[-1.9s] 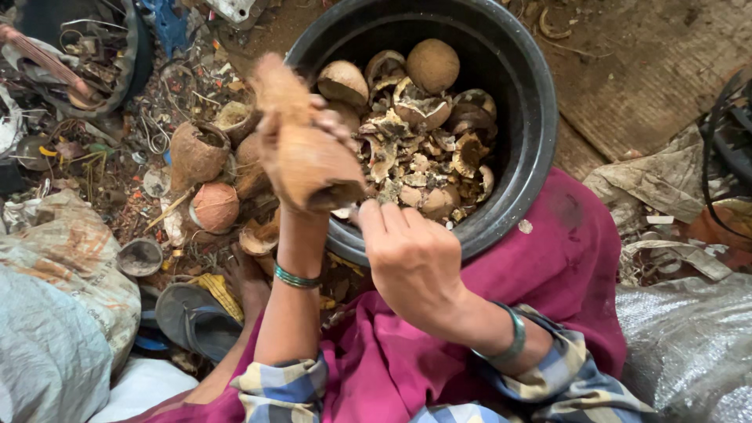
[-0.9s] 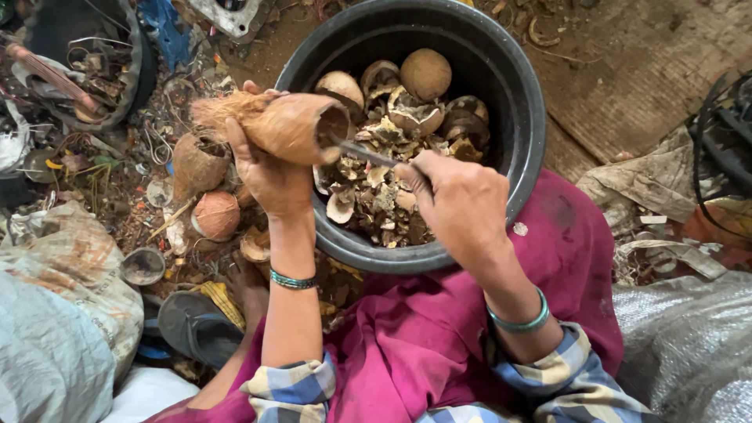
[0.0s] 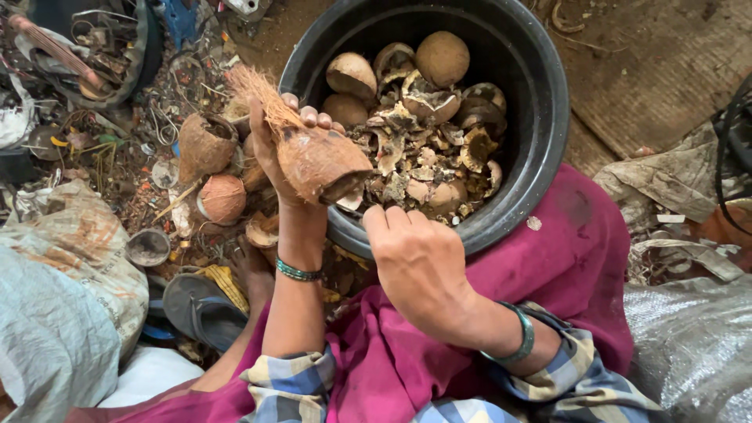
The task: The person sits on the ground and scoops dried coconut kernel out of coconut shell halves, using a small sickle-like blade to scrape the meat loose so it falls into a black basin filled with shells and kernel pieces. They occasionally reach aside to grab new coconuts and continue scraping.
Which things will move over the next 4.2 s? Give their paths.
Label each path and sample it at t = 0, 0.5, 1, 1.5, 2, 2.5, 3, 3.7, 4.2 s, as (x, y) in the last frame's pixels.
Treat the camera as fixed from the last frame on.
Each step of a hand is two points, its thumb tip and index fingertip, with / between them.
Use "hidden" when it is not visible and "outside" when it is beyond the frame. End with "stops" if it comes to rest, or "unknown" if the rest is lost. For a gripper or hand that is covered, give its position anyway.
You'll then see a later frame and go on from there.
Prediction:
tufted brown coconut shell: (310, 153) (300, 132) (286, 152) (316, 139) (294, 131) (275, 142) (278, 155) (282, 140) (279, 153)
small metal scraping blade: (381, 164) (379, 175) (366, 191) (364, 193) (369, 165) (374, 160) (333, 206) (380, 167) (337, 209)
left hand: (249, 106)/(291, 106) (240, 108)/(274, 95) (238, 120)/(266, 106) (255, 102)/(293, 101) (237, 119)/(263, 117) (207, 122)/(244, 109) (210, 129)/(248, 116) (212, 117)/(255, 107) (209, 114)/(255, 112)
right hand: (386, 235)/(381, 232) (408, 197)/(398, 194) (408, 212)/(401, 210) (386, 202)/(379, 201) (397, 182)/(392, 181) (407, 178)/(420, 183) (362, 220)/(369, 221) (410, 183)/(425, 188) (375, 223)/(376, 224)

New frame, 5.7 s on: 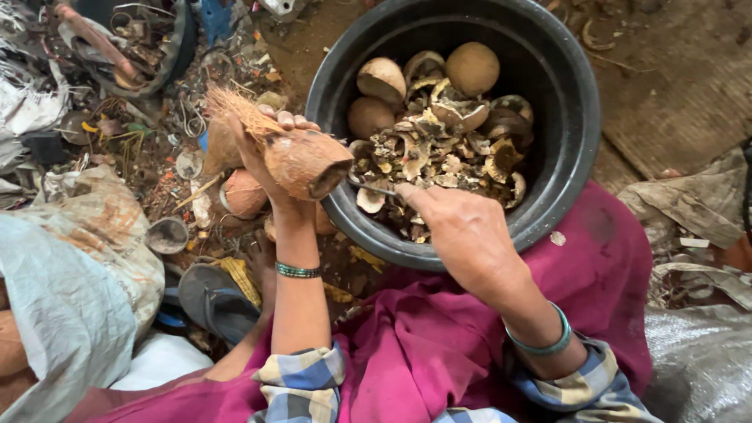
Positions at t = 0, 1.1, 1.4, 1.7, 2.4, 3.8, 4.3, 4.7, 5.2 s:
tufted brown coconut shell: (295, 155) (315, 154) (317, 143) (304, 145) (299, 161) (345, 131) (345, 142) (350, 144) (359, 147)
small metal scraping blade: (376, 188) (366, 216) (375, 198) (386, 177) (350, 217) (402, 174) (398, 198) (388, 204) (386, 208)
left hand: (227, 120)/(267, 113) (257, 114)/(303, 118) (274, 104)/(304, 119) (236, 117)/(279, 113) (232, 126)/(280, 124) (309, 98)/(331, 120) (301, 87)/(337, 99) (317, 85)/(350, 103) (330, 84)/(365, 104)
right hand: (428, 212)/(407, 192) (403, 234)/(401, 235) (399, 222)/(399, 220) (421, 201)/(418, 202) (389, 229)/(389, 229) (426, 190)/(428, 192) (431, 207)/(431, 202) (439, 215)/(425, 208) (432, 219)/(425, 217)

